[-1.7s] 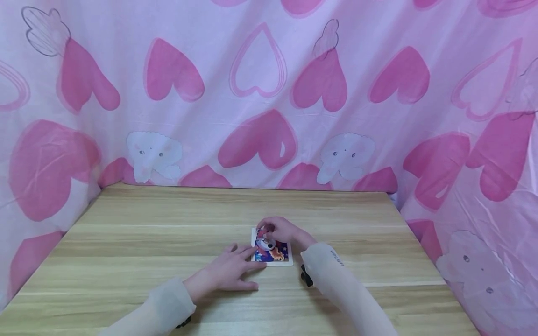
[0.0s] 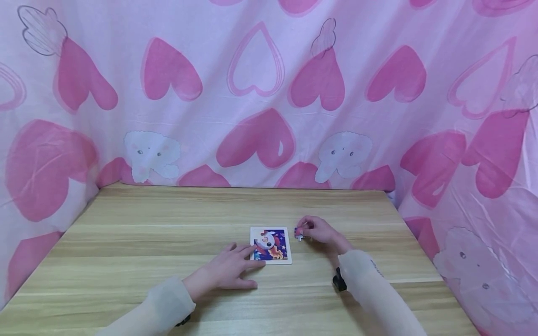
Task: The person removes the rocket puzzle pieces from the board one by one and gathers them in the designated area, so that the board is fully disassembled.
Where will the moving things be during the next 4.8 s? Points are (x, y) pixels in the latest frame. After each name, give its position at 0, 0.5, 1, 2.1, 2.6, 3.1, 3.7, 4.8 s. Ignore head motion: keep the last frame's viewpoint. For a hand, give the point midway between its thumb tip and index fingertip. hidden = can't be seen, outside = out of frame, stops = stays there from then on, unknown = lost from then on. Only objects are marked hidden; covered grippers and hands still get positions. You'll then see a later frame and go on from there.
right hand: (300, 231) (300, 230) (299, 230) (276, 239) (276, 240) (274, 235) (270, 235) (269, 236)

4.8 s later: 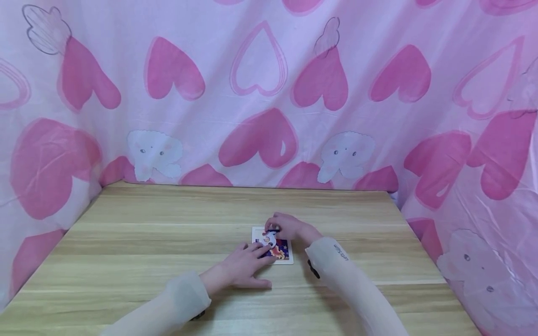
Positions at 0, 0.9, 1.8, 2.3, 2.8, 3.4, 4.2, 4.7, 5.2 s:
white and purple edge puzzle piece: (271, 233) (270, 234) (271, 233) (280, 232) (296, 232) (313, 231) (318, 231) stops
right hand: (270, 236) (271, 235) (272, 232) (283, 232) (299, 232) (316, 230) (322, 228) (316, 229) (289, 235)

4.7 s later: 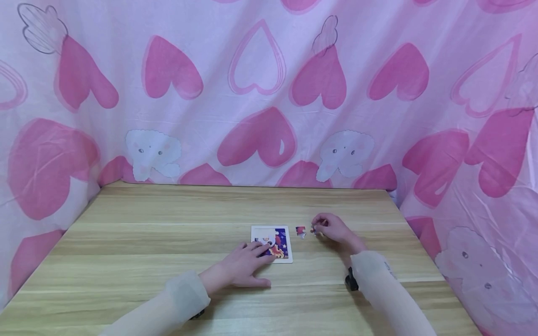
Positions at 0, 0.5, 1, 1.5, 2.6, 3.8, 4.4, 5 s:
dark blue corner puzzle piece: (281, 232) (281, 232) (281, 232) (281, 233) (281, 232) (290, 231) (308, 234) (323, 233)
right hand: (315, 228) (288, 234) (283, 235) (282, 234) (282, 233) (291, 227) (308, 229) (323, 227)

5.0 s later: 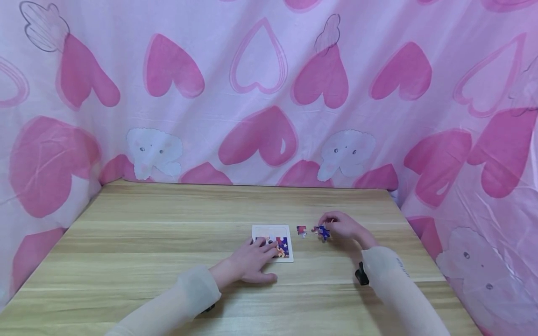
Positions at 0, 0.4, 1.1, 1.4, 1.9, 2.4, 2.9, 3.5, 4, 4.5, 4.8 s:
dark blue corner puzzle piece: (324, 232) (334, 231) stops
right hand: (324, 227) (335, 225) (337, 225) (338, 225) (321, 228) (293, 241) (287, 245) (287, 245) (287, 245) (285, 243) (277, 238)

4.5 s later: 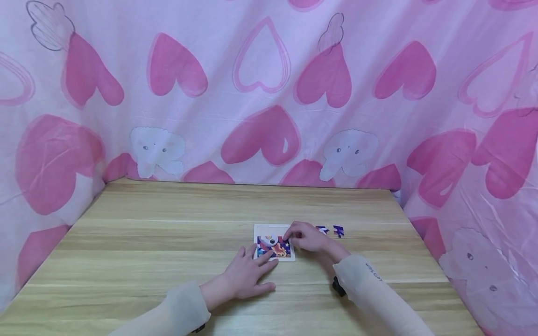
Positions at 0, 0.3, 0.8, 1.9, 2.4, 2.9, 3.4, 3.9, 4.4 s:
white, pink and purple puzzle piece: (264, 241) (264, 241) (264, 241) (264, 239) (264, 239) (264, 240) (268, 236) (292, 240) (307, 249)
right hand: (287, 242) (278, 237) (271, 236) (269, 237) (268, 238) (268, 238) (272, 234) (297, 238) (313, 246)

